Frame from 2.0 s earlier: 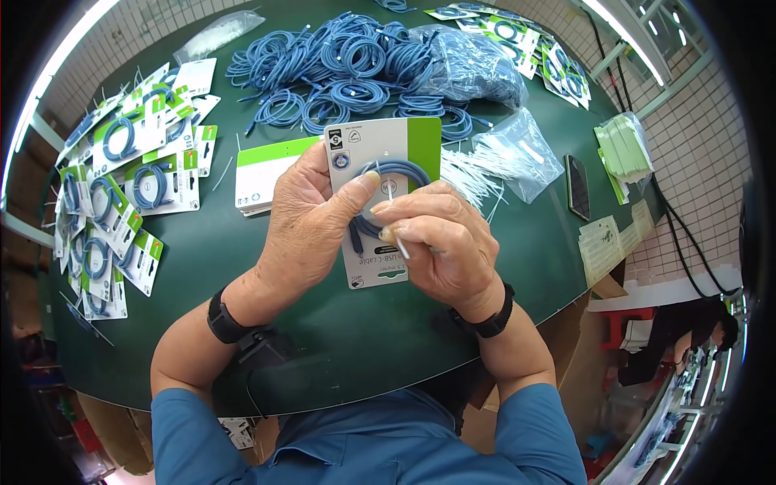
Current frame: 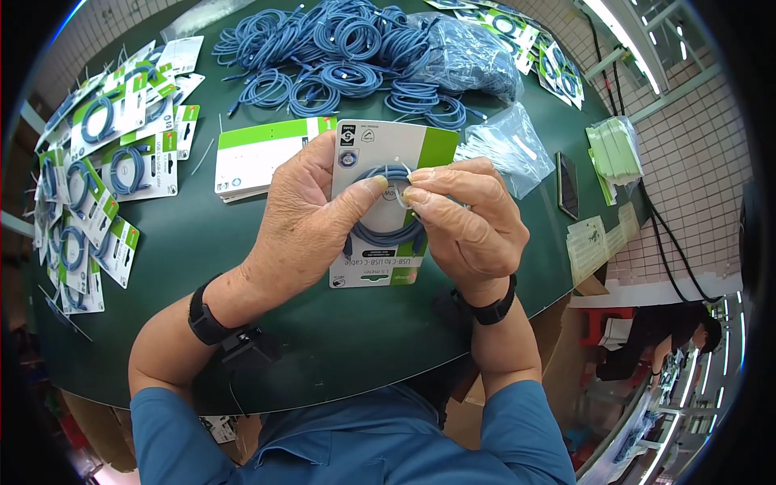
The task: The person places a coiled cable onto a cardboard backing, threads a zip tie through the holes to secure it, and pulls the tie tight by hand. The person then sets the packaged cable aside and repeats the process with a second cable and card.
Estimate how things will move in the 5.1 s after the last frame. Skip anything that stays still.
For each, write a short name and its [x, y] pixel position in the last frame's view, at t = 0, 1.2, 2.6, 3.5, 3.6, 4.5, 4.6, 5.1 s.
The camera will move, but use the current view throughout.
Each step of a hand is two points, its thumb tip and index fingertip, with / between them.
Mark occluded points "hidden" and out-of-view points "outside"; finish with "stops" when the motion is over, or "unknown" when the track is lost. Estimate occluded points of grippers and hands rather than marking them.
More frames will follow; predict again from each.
green and white backing card: [386, 204] [387, 198] [407, 241] [362, 193] [363, 192] [389, 159] [393, 162] [374, 166]
coiled blue cable: [387, 206] [384, 208] [396, 253] [363, 188] [363, 185] [391, 148] [392, 150] [373, 153]
white zip tie: [399, 196] [401, 193] [407, 236] [362, 148] [363, 146] [417, 113] [416, 116] hidden
left hand: [381, 180]/[385, 148] [384, 192]/[383, 163] [402, 247]/[403, 209] [365, 152]/[355, 130] [363, 147]/[354, 124] [384, 182]/[400, 125] [380, 208]/[427, 185] [365, 226]/[386, 210]
right hand: [405, 202]/[410, 197] [408, 182]/[407, 175] [411, 179]/[421, 178] [407, 160]/[395, 153] [387, 170]/[378, 167] [437, 135]/[425, 131] [441, 134]/[430, 135] [411, 133]/[412, 139]

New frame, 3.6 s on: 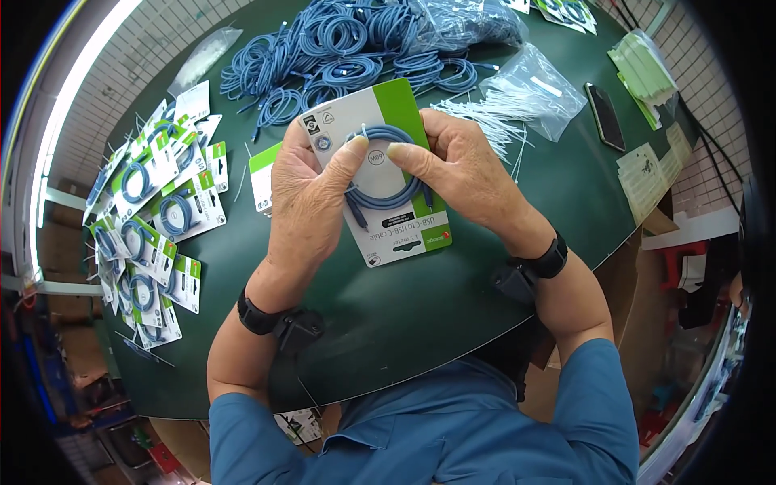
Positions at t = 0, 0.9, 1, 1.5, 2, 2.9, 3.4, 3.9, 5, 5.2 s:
green and white backing card: [380, 175] [394, 136] [399, 138] [385, 148] [418, 138] [126, 294] [144, 248] stops
coiled blue cable: [381, 167] [397, 125] [399, 126] [384, 135] [424, 127] [125, 301] [134, 242] stops
white zip tie: [364, 132] [403, 84] [403, 88] hidden hidden hidden hidden hidden hidden hidden
coiled blue cable: [280, 107] [280, 107] [280, 107] [280, 107] [280, 107] [280, 107] [280, 107] [275, 89] [322, 108] [367, 140]
left hand: [360, 134]/[351, 115] [385, 160]/[368, 104] [395, 185]/[426, 151] [391, 206]/[403, 186] [384, 199]/[359, 161] [146, 256]/[154, 249] [230, 228]/[235, 216] [300, 98]/[292, 83] [282, 100]/[316, 97] [328, 119]/[367, 123]
right hand: [390, 148]/[389, 147] [427, 99]/[421, 98] [432, 97]/[427, 101] [406, 106]/[414, 110] [454, 104]/[444, 89] [413, 123]/[393, 130] [380, 144]/[369, 153] [400, 132]/[391, 140] [382, 147]/[380, 160] [387, 132]/[381, 154]

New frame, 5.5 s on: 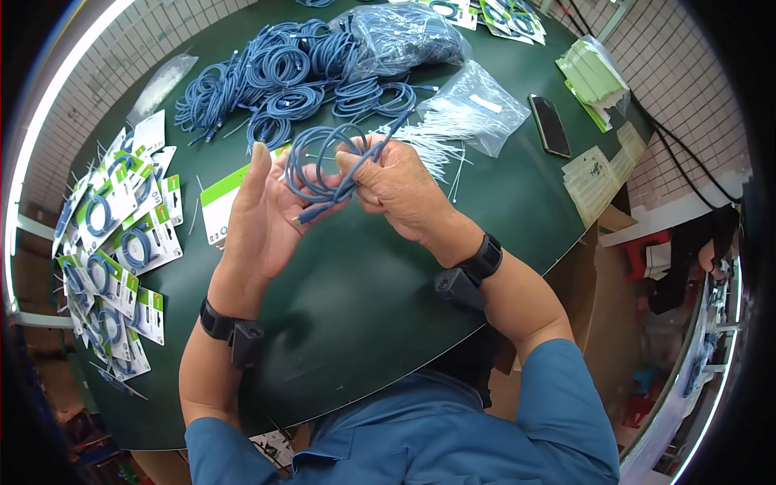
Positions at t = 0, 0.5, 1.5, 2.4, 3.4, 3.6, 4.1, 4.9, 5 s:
coiled blue cable: [324, 164] [318, 181] [325, 167] [310, 209] [309, 207] [300, 208] [305, 208] [310, 228] [311, 229]
left hand: [278, 149]/[317, 148] [296, 175]/[295, 155] [286, 156]/[269, 131] [257, 178]/[294, 158] [306, 192]/[304, 166] [302, 189]/[301, 164] [279, 173]/[302, 161] [315, 212]/[321, 185] [318, 210]/[324, 189]
right hand: [337, 157]/[333, 161] [328, 179]/[318, 162] [346, 146]/[340, 179] [322, 181]/[321, 222] [331, 160]/[311, 196] [320, 176]/[309, 210] [326, 176]/[308, 208] [308, 228]/[324, 246] [314, 226]/[327, 241]

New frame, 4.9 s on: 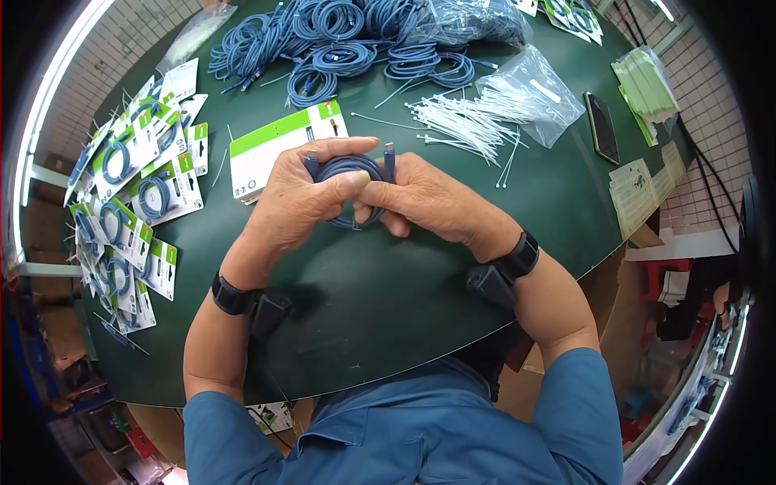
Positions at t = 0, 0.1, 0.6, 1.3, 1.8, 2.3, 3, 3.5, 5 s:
coiled blue cable: [353, 192] [355, 193] [348, 209] [354, 209] [355, 220] [360, 228] [372, 172] [370, 150] [313, 157]
left hand: [362, 175]/[369, 147] [365, 173]/[373, 153] [362, 172]/[358, 183] [354, 203]/[362, 165] [347, 210]/[362, 182] [362, 219]/[378, 187] [333, 173]/[286, 108] [423, 210]/[413, 123] [322, 191]/[330, 191]
right hand: [352, 192]/[365, 213] [359, 190]/[369, 209] [347, 209]/[356, 227] [352, 209]/[372, 237] [350, 224]/[368, 242] [365, 238]/[384, 255] [381, 165]/[396, 195] [387, 140]/[395, 170] [344, 192]/[348, 187]

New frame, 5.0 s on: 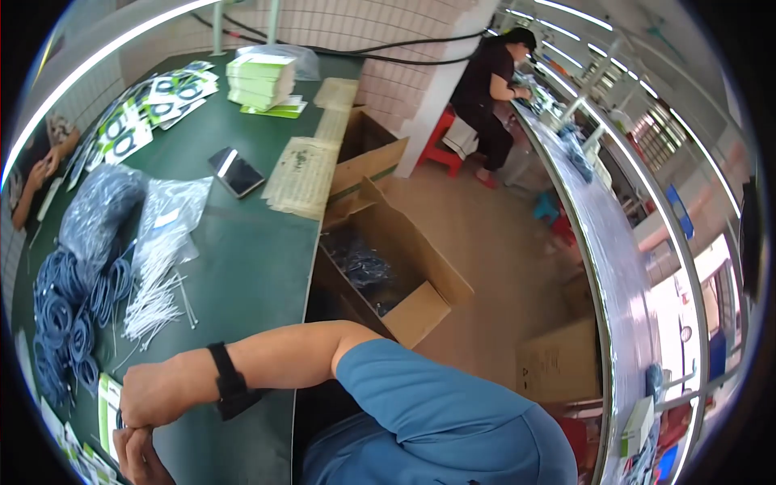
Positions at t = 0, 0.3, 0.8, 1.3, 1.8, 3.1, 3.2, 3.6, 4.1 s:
coiled blue cable: [120, 422] [135, 425] [127, 413] [119, 399] [108, 399] [106, 390] [106, 393] [125, 442] [120, 426]
green and white backing card: [109, 410] [109, 410] [109, 410] [109, 410] [118, 424] [145, 419] [143, 426] [171, 464] [132, 428]
left hand: [141, 434]/[140, 432] [144, 433]/[140, 425] [141, 440]/[137, 434] [142, 447]/[132, 432] [140, 448]/[101, 421] [154, 443]/[135, 433] [156, 457]/[130, 451] [165, 466]/[173, 446] [152, 446]/[140, 426]
right hand: [152, 421]/[151, 415] [155, 429]/[147, 417] [148, 434]/[138, 430] [149, 424]/[144, 424] [133, 410]/[125, 411] [131, 400]/[114, 404] [132, 401]/[115, 405] [156, 443]/[142, 455] [151, 431]/[133, 434]

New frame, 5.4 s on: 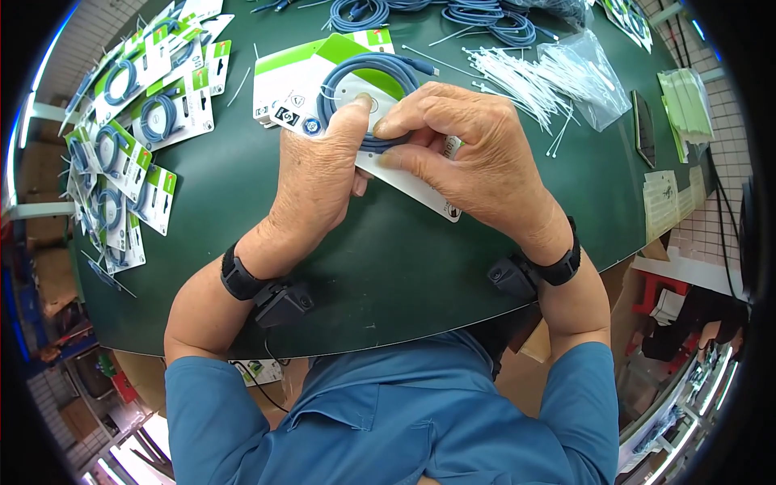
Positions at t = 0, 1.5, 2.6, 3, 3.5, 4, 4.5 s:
coiled blue cable: [369, 102] [309, 71] hidden hidden hidden hidden hidden
green and white backing card: [370, 125] [344, 87] [442, 275] [448, 290] [449, 292] [449, 299] [452, 304]
white zip tie: hidden [488, 84] [495, 118] [504, 191] [481, 196] [470, 225] [466, 217]
left hand: [367, 95]/[372, 93] [308, 76]/[305, 68] [392, 264]/[435, 236] [412, 280]/[456, 264] [417, 283]/[458, 265] [414, 286]/[458, 271] [430, 275]/[462, 253]
right hand: [393, 156]/[385, 130] [498, 88]/[502, 88] [512, 111]/[519, 85] [521, 218]/[529, 188] [483, 197]/[499, 169] [458, 248]/[462, 229] [451, 247]/[448, 231]

